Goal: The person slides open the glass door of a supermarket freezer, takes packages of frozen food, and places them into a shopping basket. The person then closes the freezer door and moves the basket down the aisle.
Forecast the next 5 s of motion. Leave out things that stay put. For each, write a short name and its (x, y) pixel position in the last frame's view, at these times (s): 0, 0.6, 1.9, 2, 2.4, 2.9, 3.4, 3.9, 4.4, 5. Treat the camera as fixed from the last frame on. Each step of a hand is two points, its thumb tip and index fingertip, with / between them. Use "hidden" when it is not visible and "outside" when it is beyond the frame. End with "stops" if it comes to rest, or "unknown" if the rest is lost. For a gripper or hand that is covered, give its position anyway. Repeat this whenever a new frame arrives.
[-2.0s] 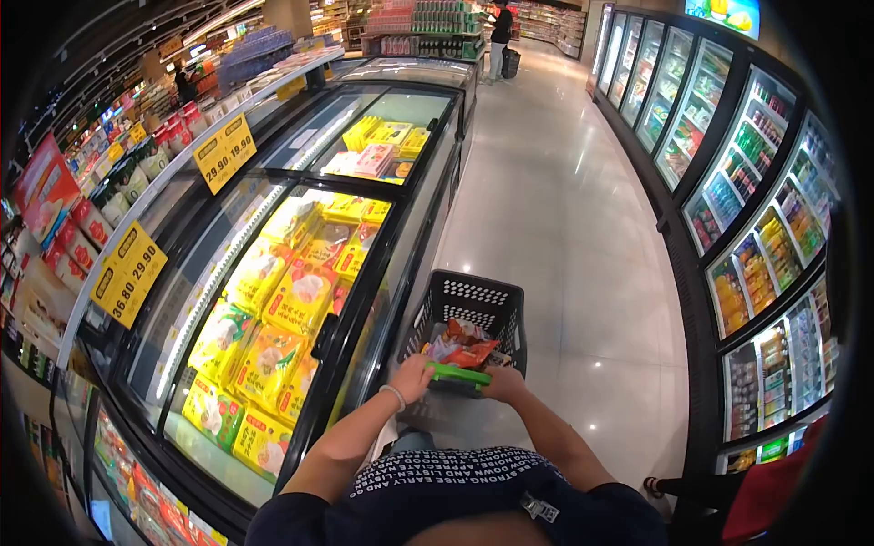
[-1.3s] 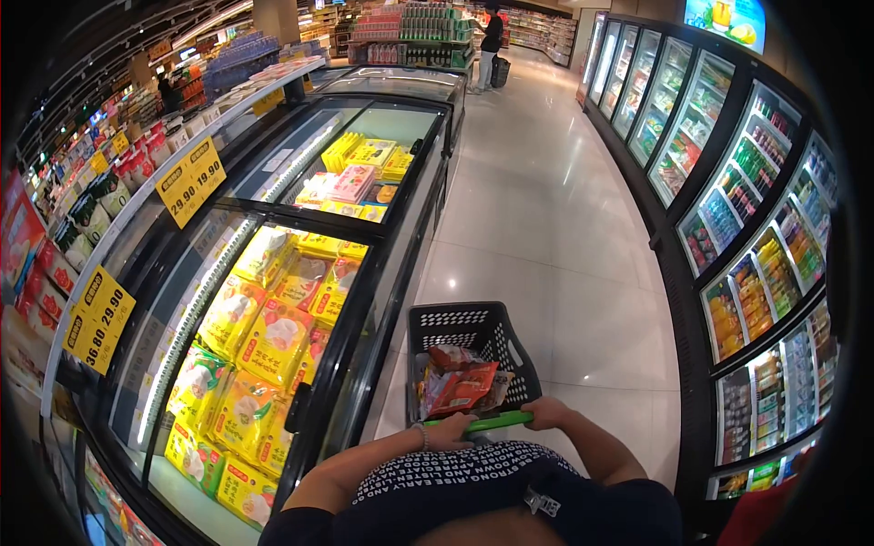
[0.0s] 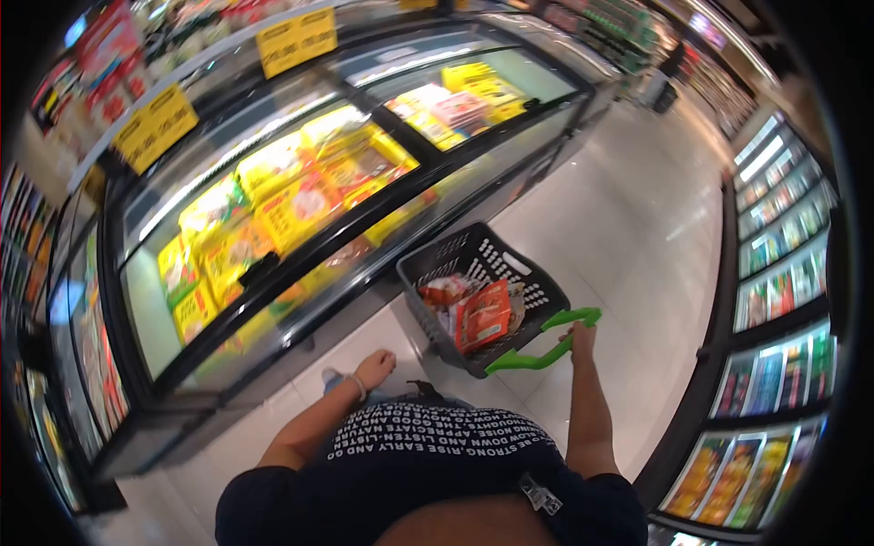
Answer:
black shopping basket with green handle: (483, 300) (440, 236) stops
sliding glass freezer door with black handle: (253, 218) (253, 218) (239, 231) (237, 229) (224, 206) (212, 177) (207, 166) stops
left hand: (394, 357)/(394, 362) (221, 335)/(216, 328) (222, 313)/(198, 314) (222, 310)/(196, 310) (209, 283)/(184, 276) (191, 245)/(173, 238) (184, 226)/(164, 204) (196, 250)/(182, 243) (229, 285)/(236, 289) (225, 270)/(229, 272)
right hand: (574, 320)/(576, 319) (400, 305)/(401, 288) (285, 262)/(285, 237) (280, 256)/(281, 232) (254, 222)/(260, 203) (232, 183)/(231, 155) (227, 172)/(224, 154) (259, 209)/(258, 200) (295, 232)/(295, 232) (295, 235)/(293, 232)

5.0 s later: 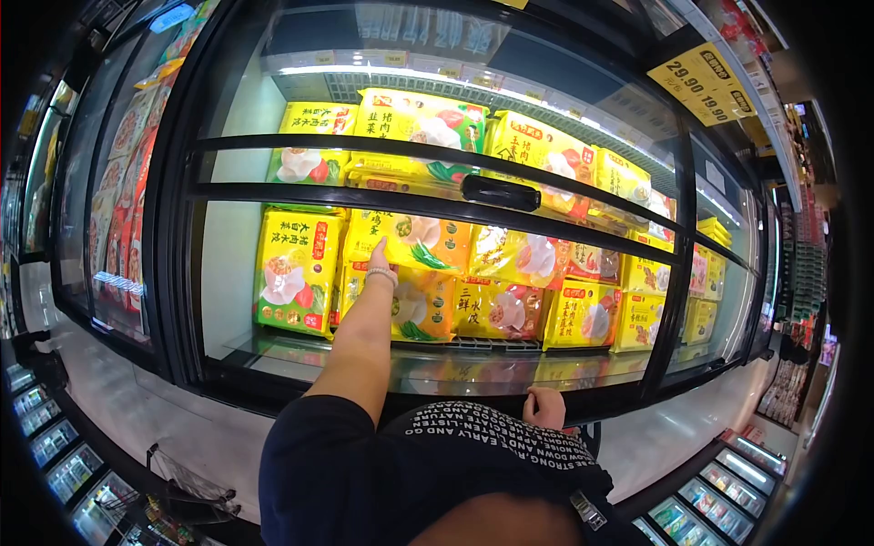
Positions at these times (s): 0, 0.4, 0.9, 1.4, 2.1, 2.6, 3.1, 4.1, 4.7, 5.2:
yellow dumpling bag with green chive picture: (410, 240) (407, 239) (438, 323) (578, 464) (611, 460) (557, 460) (563, 445) (559, 420) stops
left hand: (384, 236)/(386, 238) (387, 239)/(389, 240) (392, 312)/(391, 304) (483, 444)/(497, 408) (584, 468)/(606, 442) (560, 420)/(580, 405) (561, 420)/(578, 404) (567, 430)/(582, 417) (483, 446)/(487, 417) (473, 418)/(467, 393)
right hand: (532, 396)/(532, 390) (532, 397)/(533, 392) (542, 400)/(541, 394) (603, 455)/(592, 425) (576, 485)/(579, 468) (543, 466)/(541, 461) (554, 451)/(563, 448) (585, 440)/(588, 435) (550, 419)/(551, 413) (551, 404)/(553, 405)

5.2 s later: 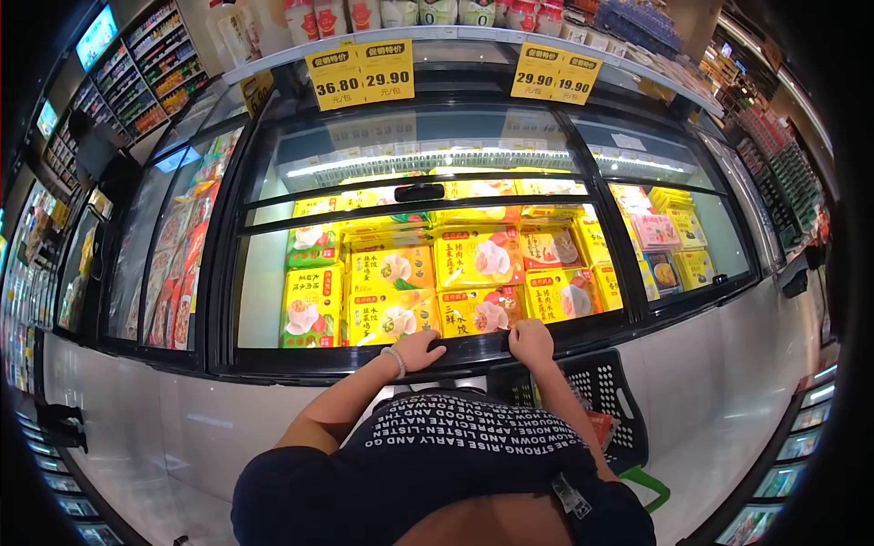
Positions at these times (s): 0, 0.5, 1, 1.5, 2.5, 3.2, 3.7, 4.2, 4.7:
yellow and red wonton bag: (550, 248) (550, 248) (550, 248) (550, 248) (550, 248) (550, 250) (551, 249) (553, 252) (534, 273)
left hand: (442, 350)/(437, 337) (445, 277)/(437, 263) (425, 211)/(415, 185) (420, 210)/(412, 182) (453, 184)/(445, 161) (449, 186)/(444, 161) (450, 187)/(444, 161) (449, 185)/(445, 160) (468, 227)/(456, 197)
right hand: (514, 330)/(519, 333) (514, 330)/(520, 333) (515, 329)/(522, 331) (517, 329)/(522, 328) (541, 264)/(536, 268) (544, 251)/(537, 261) (550, 257)/(550, 262) (553, 255)/(551, 259) (561, 297)/(552, 291)

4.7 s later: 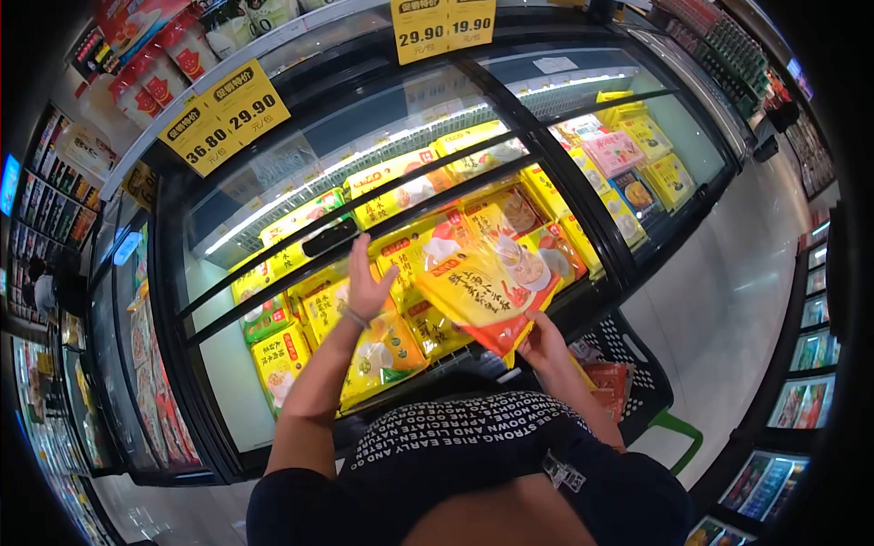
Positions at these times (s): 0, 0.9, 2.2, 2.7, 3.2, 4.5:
yellow and red wonton bag: (489, 289) (550, 364) (572, 405) (603, 399) (591, 382) (574, 358)
left hand: (393, 269)/(366, 238) (488, 382)/(495, 352) (538, 373)/(537, 353) (521, 379)/(522, 355) (522, 382)/(521, 362) (410, 351)/(403, 327)
right hand: (529, 311)/(517, 303) (632, 407)/(615, 390) (605, 445)/(601, 430) (610, 414)/(614, 413) (590, 391)/(594, 389) (531, 393)/(527, 391)

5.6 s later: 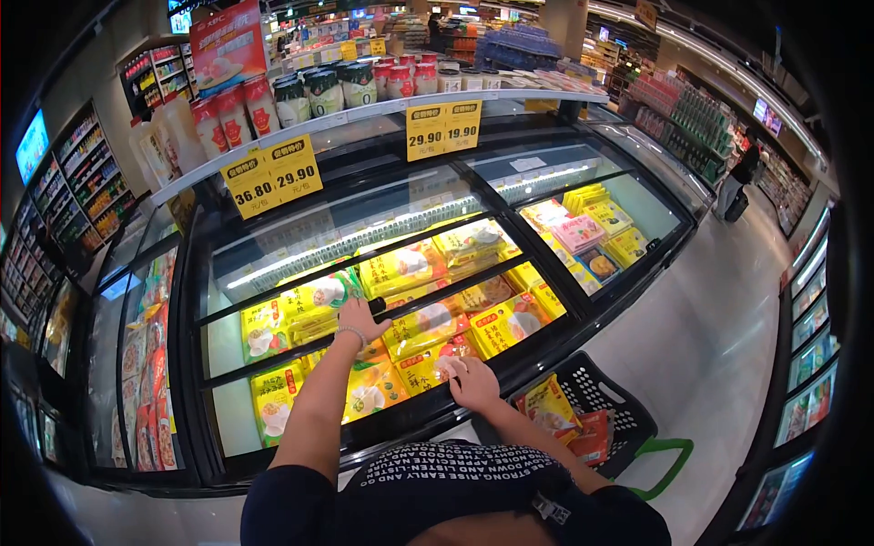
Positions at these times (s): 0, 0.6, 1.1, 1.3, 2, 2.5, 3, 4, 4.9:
black shopping basket with green handle: (580, 416) (580, 416) (579, 428) (577, 428) (581, 442) (595, 440) (597, 433) (617, 402) (639, 364)
sliding glass freezer door with black handle: (358, 273) (377, 327) (392, 326) (401, 315) stops
left hand: (388, 323)/(361, 301) (430, 410)/(397, 384) (437, 421)/(410, 394) (502, 445)/(489, 417) (545, 494)/(546, 476) (585, 512)/(596, 497) (590, 491)/(591, 481) (616, 431)/(612, 424) (647, 374)/(645, 374)
right hand: (454, 380)/(453, 361) (507, 421)/(505, 394) (667, 473)/(684, 460) (660, 474)/(677, 460) (632, 501)/(647, 501) (608, 510)/(613, 505) (635, 484)/(629, 492) (652, 434)/(645, 439) (676, 383)/(670, 391)

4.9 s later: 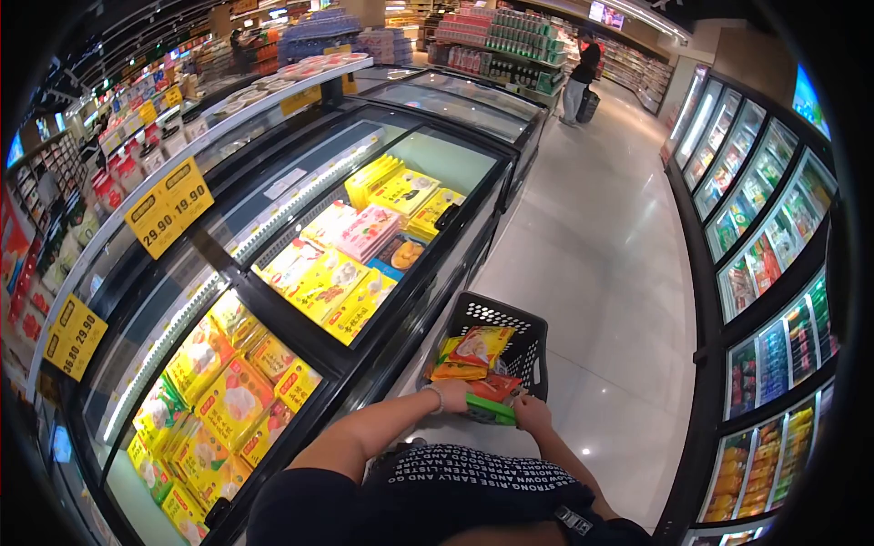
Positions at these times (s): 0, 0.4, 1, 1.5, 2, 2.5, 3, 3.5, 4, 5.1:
black shopping basket with green handle: (489, 355) (506, 322) (520, 293) (526, 263) (528, 250) (534, 241) (542, 240) (538, 237) (534, 231) (534, 231)
left hand: (465, 406)/(467, 401) (486, 349)/(483, 346) (503, 303)/(500, 297) (517, 267)/(516, 262) (528, 247)/(528, 237) (539, 242)/(541, 235) (562, 250)/(564, 248) (538, 229)/(532, 230) (465, 220)/(454, 211) (449, 248)/(416, 239)
right hand: (517, 400)/(517, 406) (531, 343)/(530, 351) (546, 295)/(546, 301) (559, 258)/(560, 264) (565, 241)/(566, 244) (573, 234)/(576, 238) (590, 235)/(593, 239) (573, 227)/(576, 229) (490, 203)/(482, 197) (453, 221)/(443, 209)

